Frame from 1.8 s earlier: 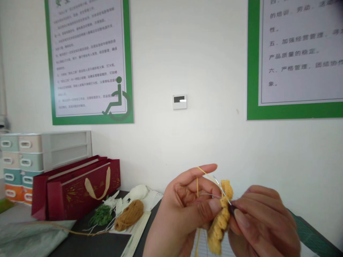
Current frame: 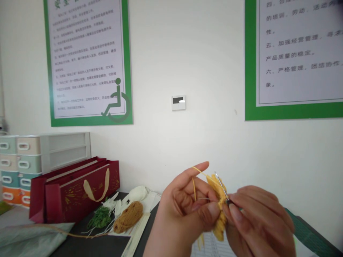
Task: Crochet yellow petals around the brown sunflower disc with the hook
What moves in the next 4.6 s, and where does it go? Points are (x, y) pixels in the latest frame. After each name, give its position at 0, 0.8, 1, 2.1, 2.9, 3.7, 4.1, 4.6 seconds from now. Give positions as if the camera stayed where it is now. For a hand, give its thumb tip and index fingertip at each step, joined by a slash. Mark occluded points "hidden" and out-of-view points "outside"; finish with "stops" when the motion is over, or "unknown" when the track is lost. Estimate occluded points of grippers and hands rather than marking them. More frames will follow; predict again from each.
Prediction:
dark-handled crochet hook: hidden (261, 187) (270, 197) (238, 219) (227, 210) (243, 219) (249, 189) (231, 207)
yellow and brown crocheted sunflower: (219, 208) (214, 221) (215, 219) (208, 202) (218, 215) (219, 217) (210, 227) (221, 210)
left hand: (227, 202)/(208, 164) (215, 194)/(202, 165) (216, 193)/(203, 165) (207, 184)/(190, 159) (222, 204)/(208, 167) (221, 199)/(205, 165) (213, 209)/(211, 178) (230, 206)/(214, 169)

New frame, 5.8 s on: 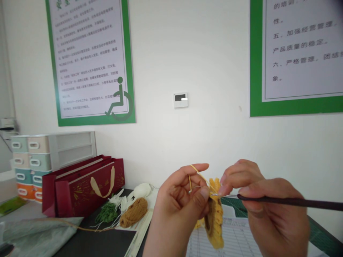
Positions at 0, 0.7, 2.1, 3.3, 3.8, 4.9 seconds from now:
dark-handled crochet hook: (273, 200) (239, 216) (233, 206) (283, 192) (260, 207) (256, 180)
yellow and brown crocheted sunflower: (214, 216) (221, 209) (227, 197) (226, 228) (224, 220) (222, 219)
left hand: (211, 184)/(208, 167) (219, 188)/(204, 164) (229, 194)/(219, 167) (220, 211)/(222, 176) (223, 193)/(213, 165) (219, 191)/(213, 171)
right hand: (247, 199)/(245, 197) (231, 204)/(229, 216) (230, 197)/(230, 212) (268, 192)/(264, 194) (223, 193)/(227, 199) (249, 185)/(244, 184)

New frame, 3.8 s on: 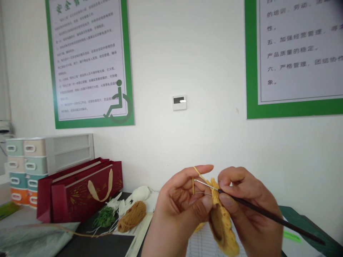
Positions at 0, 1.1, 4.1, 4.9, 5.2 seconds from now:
dark-handled crochet hook: (255, 208) (251, 182) hidden (245, 188) (263, 196)
yellow and brown crocheted sunflower: (221, 221) (219, 220) (216, 193) (213, 212) (228, 213)
left hand: (220, 195)/(211, 168) (217, 193)/(211, 174) (220, 191)/(206, 169) (216, 190)/(206, 171) (233, 210)/(221, 174)
right hand: (220, 195)/(224, 201) (245, 187)/(240, 187) unknown

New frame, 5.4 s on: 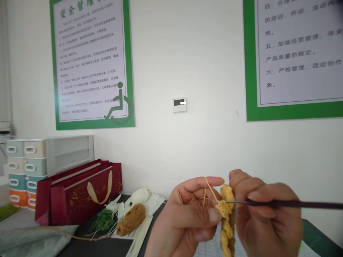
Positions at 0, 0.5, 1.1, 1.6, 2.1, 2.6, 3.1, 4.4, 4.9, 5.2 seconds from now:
dark-handled crochet hook: (279, 204) (252, 185) (252, 184) (259, 195) (253, 188) (248, 181) (249, 180) (239, 214) (237, 215) (236, 216)
yellow and brown crocheted sunflower: (227, 221) (217, 229) (215, 236) (217, 213) (223, 216) (224, 218) (224, 221) (222, 218) (218, 214) (219, 214)
left hand: (227, 219)/(221, 184) (222, 212)/(220, 194) (226, 228)/(223, 210) (227, 194)/(212, 173) (220, 189)/(212, 175) (219, 193)/(213, 181) (222, 193)/(217, 185) (219, 190)/(214, 186) (221, 195)/(213, 183) (224, 195)/(211, 175)
right hand: (259, 202)/(255, 202) (251, 184)/(243, 193) (251, 185)/(244, 196) (226, 190)/(225, 191) (226, 185)/(226, 187) (231, 183)/(228, 185) (246, 182)/(241, 185) (246, 212)/(241, 230) unknown

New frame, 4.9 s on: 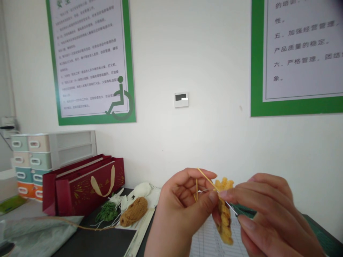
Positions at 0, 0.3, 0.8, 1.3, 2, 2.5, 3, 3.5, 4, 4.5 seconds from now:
dark-handled crochet hook: (244, 214) (243, 215) (263, 224) (290, 206) (293, 205) (293, 205) (297, 205) (297, 202) (290, 190) (275, 182)
yellow and brown crocheted sunflower: (223, 213) (225, 213) (218, 205) (219, 210) (220, 212) (219, 211) (222, 212) (223, 213) (223, 215) (228, 219)
left hand: (228, 193)/(217, 180) (232, 194)/(215, 172) (219, 186)/(205, 166) (220, 184)/(204, 165) (225, 189)/(213, 169) (221, 188)/(215, 174) (222, 188)/(220, 183) (232, 198)/(221, 187) (229, 196)/(222, 194) (235, 198)/(225, 197)

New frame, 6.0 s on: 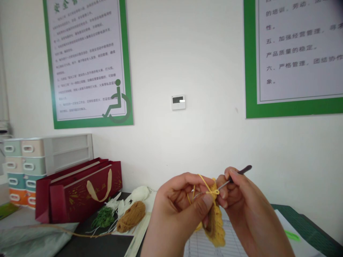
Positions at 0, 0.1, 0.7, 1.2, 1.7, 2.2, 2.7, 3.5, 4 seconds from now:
dark-handled crochet hook: (233, 178) (232, 179) (233, 181) (239, 179) (235, 177) (241, 181) (269, 189) (256, 226) (269, 208)
left hand: (219, 194)/(213, 187) (219, 193)/(214, 187) (218, 193)/(204, 167) (213, 189)/(204, 168) (214, 189)/(208, 173) (217, 191)/(208, 171) (215, 188)/(207, 171) (215, 185)/(202, 169) (213, 184)/(203, 169)
right hand: (229, 173)/(226, 196) (229, 174)/(226, 196) (225, 181)/(219, 186) (228, 180)/(222, 181) (230, 177)/(225, 179) (240, 183)/(234, 184) (246, 189)/(242, 187) (233, 215)/(236, 206) (249, 202)/(245, 193)

